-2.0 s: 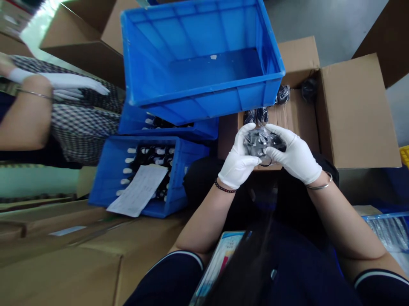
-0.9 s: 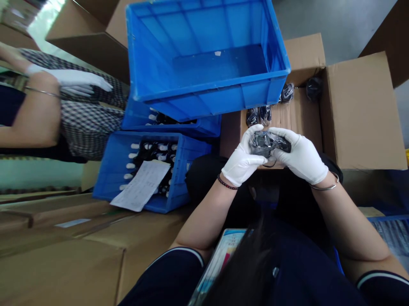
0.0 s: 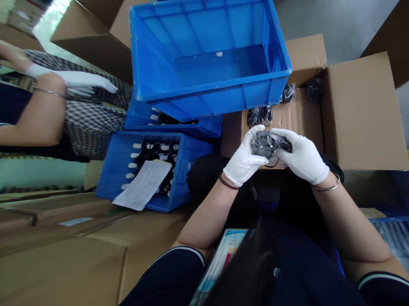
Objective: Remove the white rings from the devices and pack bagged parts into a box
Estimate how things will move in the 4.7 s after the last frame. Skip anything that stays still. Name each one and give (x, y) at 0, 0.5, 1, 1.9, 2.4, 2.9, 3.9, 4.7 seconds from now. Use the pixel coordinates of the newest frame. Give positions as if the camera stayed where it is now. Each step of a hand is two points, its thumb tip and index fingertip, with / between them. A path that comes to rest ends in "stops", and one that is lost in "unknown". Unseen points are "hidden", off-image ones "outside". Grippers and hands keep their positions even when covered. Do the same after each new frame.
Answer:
left hand: (271, 162)/(263, 128) (271, 163)/(263, 129) (265, 161)/(263, 130) (261, 158)/(264, 129) (255, 153)/(263, 126) (256, 150)/(262, 126) (254, 148)/(261, 127) (253, 141)/(260, 129)
right hand: (279, 152)/(270, 132) (281, 152)/(270, 132) (281, 153)/(270, 133) (280, 153)/(270, 133) (279, 154)/(268, 133) (279, 154)/(267, 132) (278, 156)/(266, 132) (271, 158)/(263, 134)

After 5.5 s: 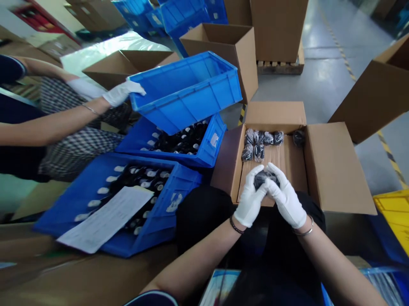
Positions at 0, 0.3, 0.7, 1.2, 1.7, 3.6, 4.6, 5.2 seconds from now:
bagged black adapter: (265, 180) (256, 186) (189, 175) (223, 177) (261, 181) (253, 190) stops
bagged black adapter: (259, 152) (259, 152) (259, 152) (254, 154) (265, 190) stops
bagged black adapter: (247, 153) (247, 153) (247, 153) (247, 153) (247, 153) (247, 151) (258, 172) (261, 172)
bagged black adapter: (249, 137) (249, 137) (249, 137) (249, 137) (249, 137) (249, 137) (259, 160) (261, 161)
bagged black adapter: (259, 137) (259, 137) (259, 137) hidden hidden (259, 155) (266, 170) (264, 171)
bagged black adapter: (268, 138) (268, 138) (268, 138) (268, 138) (268, 138) (268, 138) (268, 138) (274, 181)
bagged black adapter: (279, 137) (279, 137) (279, 137) (279, 137) (279, 137) (279, 137) (281, 168) (273, 162)
bagged black adapter: (298, 138) (298, 138) (298, 138) (298, 138) (298, 138) (298, 138) (289, 177) (281, 182)
left hand: (266, 184)/(260, 168) (270, 202)/(253, 171) (205, 175)/(180, 157) (223, 176)/(224, 159) (261, 186)/(260, 171) (241, 151)/(245, 150) (259, 175)/(253, 154) (258, 177)/(259, 156)
right hand: (266, 182)/(270, 163) (265, 190)/(261, 170) (260, 186)/(260, 175) (252, 158)/(250, 148) (260, 185)/(258, 176) (269, 160)/(265, 157) (287, 178)/(279, 155) (271, 170)/(265, 157)

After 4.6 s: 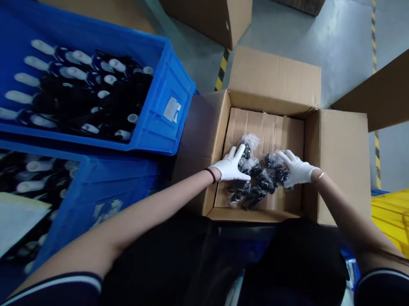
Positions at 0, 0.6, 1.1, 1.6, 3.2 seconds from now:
bagged black adapter: (268, 180) (265, 180) (266, 157) (269, 112) (243, 109)
bagged black adapter: (273, 162) (265, 153) (261, 121) (252, 57) (247, 90)
bagged black adapter: (283, 176) (273, 183) (274, 178) (274, 178) (276, 185)
left hand: (250, 180)/(241, 145) (246, 179)/(249, 148) (247, 173)/(251, 148) (243, 180)/(248, 152) (242, 180)/(240, 145)
right hand: (285, 183)/(278, 151) (264, 169)/(257, 150) unknown

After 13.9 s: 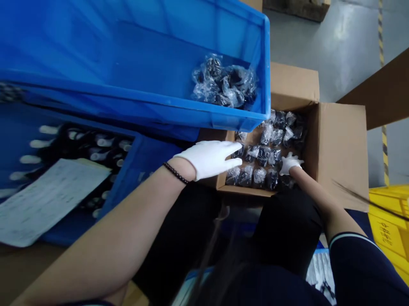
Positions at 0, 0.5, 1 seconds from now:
bagged black adapter: (289, 168) (281, 164) (272, 159)
left hand: (242, 163)/(241, 148) (231, 166)/(233, 152) (236, 164)/(236, 154)

